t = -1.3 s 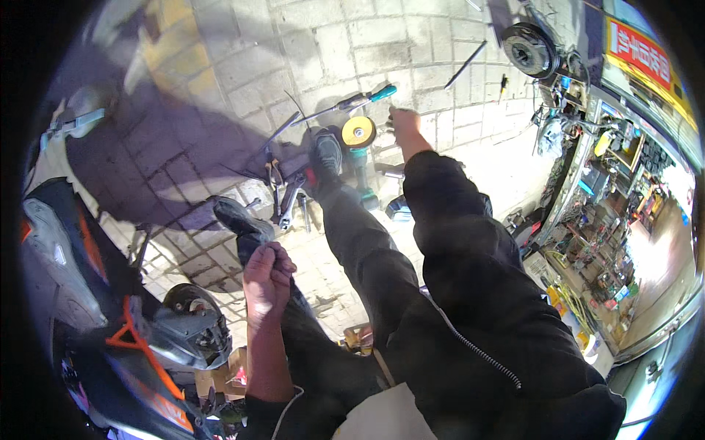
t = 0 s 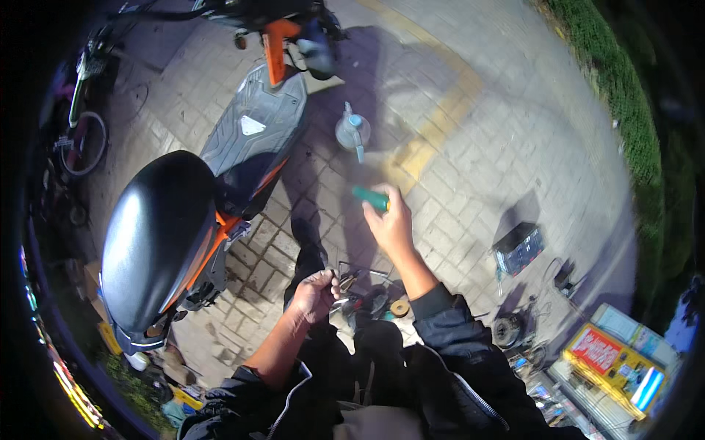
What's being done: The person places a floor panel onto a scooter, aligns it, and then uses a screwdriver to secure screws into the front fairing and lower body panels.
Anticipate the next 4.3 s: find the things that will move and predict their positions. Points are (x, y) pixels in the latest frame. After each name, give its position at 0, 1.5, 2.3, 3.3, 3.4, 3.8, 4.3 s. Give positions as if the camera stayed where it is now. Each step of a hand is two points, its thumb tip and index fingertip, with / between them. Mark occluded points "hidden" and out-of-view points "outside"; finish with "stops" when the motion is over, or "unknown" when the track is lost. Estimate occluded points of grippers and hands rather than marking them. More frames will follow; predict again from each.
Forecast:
green-handled screwdriver: (361, 194) (306, 98) (301, 94) (316, 94) stops
left hand: (328, 271)/(335, 275) (132, 172)/(132, 183) (138, 160)/(139, 175) stops
right hand: (368, 204)/(379, 189) (306, 97)/(302, 90) (289, 91)/(294, 84) (308, 88)/(316, 89) (305, 86)/(312, 86) (301, 86)/(311, 84) (302, 92)/(310, 85)

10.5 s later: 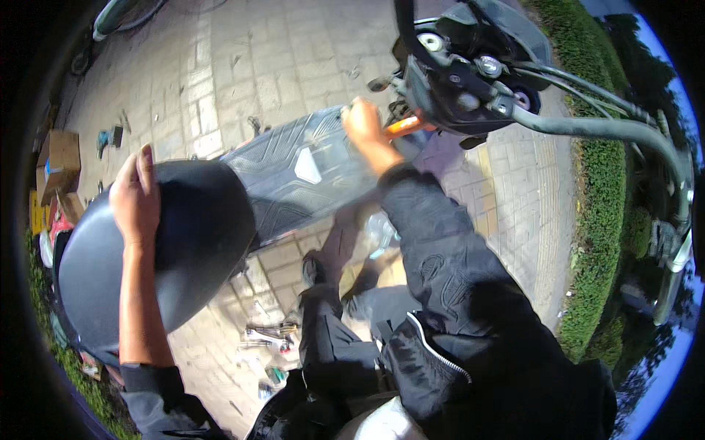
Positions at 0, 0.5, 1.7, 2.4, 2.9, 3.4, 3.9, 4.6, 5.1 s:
green-handled screwdriver: (343, 112) (396, 183) (444, 210) (449, 218) (452, 221) (469, 208) (473, 166) (468, 159) (468, 155)
small metal screw: hidden hidden hidden (441, 176) (445, 182) (502, 160) (538, 130) (520, 129) (518, 128)
left hand: (149, 149)/(145, 164) (333, 193)/(340, 193) (439, 164)/(440, 165) (437, 165)/(448, 170) (443, 172)/(450, 177) (452, 173)/(456, 179) (439, 184)/(443, 195) (435, 178)/(445, 190) (436, 173)/(449, 187)
right hand: (347, 111)/(357, 110) (415, 203)/(409, 190) (443, 230)/(448, 213) (449, 239)/(458, 222) (455, 243)/(455, 224) (467, 228)/(460, 207) (473, 180)/(475, 159) (515, 101)/(521, 78) (558, 88)/(532, 79)

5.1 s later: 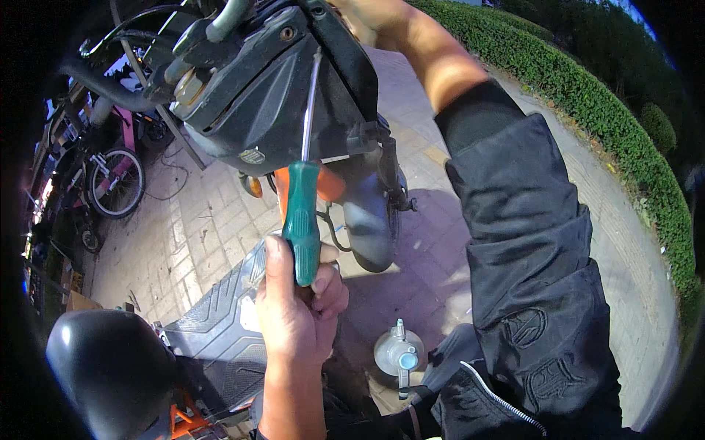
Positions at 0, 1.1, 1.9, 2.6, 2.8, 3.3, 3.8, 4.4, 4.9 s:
green-handled screwdriver: (304, 168) (305, 170) (290, 180) (291, 171) (295, 170) (296, 149) (294, 136) (282, 108) (278, 72)
small metal screw: (318, 53) (318, 50) (302, 46) (305, 34) (308, 33) (321, 26) (321, 33) (313, 14) (322, 1)
left hand: (263, 234)/(331, 248) (253, 244)/(324, 259) (241, 258)/(326, 264) (241, 252)/(324, 266) (242, 252)/(326, 262) (237, 228)/(308, 259) (241, 202)/(299, 248) (203, 205)/(282, 251) (207, 173)/(253, 203)
right hand: outside/(287, 6) (308, 27)/outside (309, 25)/outside (310, 29)/outside (312, 34)/outside (327, 38)/outside (313, 83)/(314, 118) (295, 51)/(282, 80) (298, 30)/(280, 59)

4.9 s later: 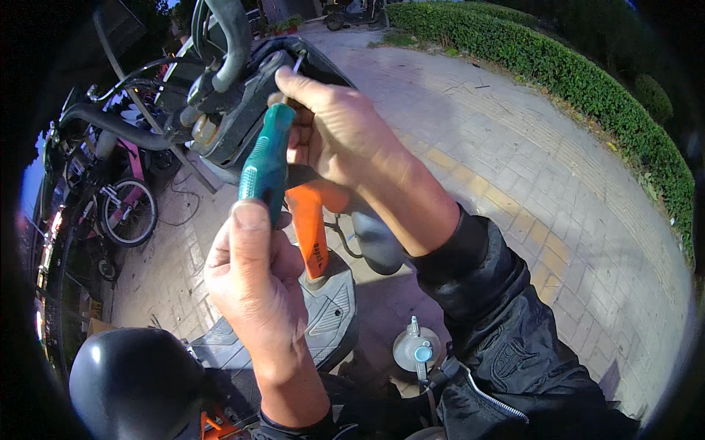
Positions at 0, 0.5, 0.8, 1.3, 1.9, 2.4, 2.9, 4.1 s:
green-handled screwdriver: (279, 117) (252, 135) (271, 125) (283, 117) (284, 115) (272, 114) (281, 126) (368, 309)
small metal screw: (303, 53) (287, 58) (307, 51) (308, 50) (313, 49) hidden hidden hidden
left hand: (238, 201)/(272, 220) (265, 196)/(262, 213) (232, 182)/(271, 214) (292, 178)/(276, 214) (274, 187)/(294, 221) (262, 226)/(272, 243) (230, 225)/(249, 235) (311, 211)/(334, 226)
right hand: (289, 75)/(278, 100) (279, 84)/(258, 104) (284, 82)/(263, 96) (296, 73)/(275, 83) (283, 84)/(269, 98) (285, 80)/(270, 90) (291, 78)/(279, 95) (345, 270)/(346, 285)

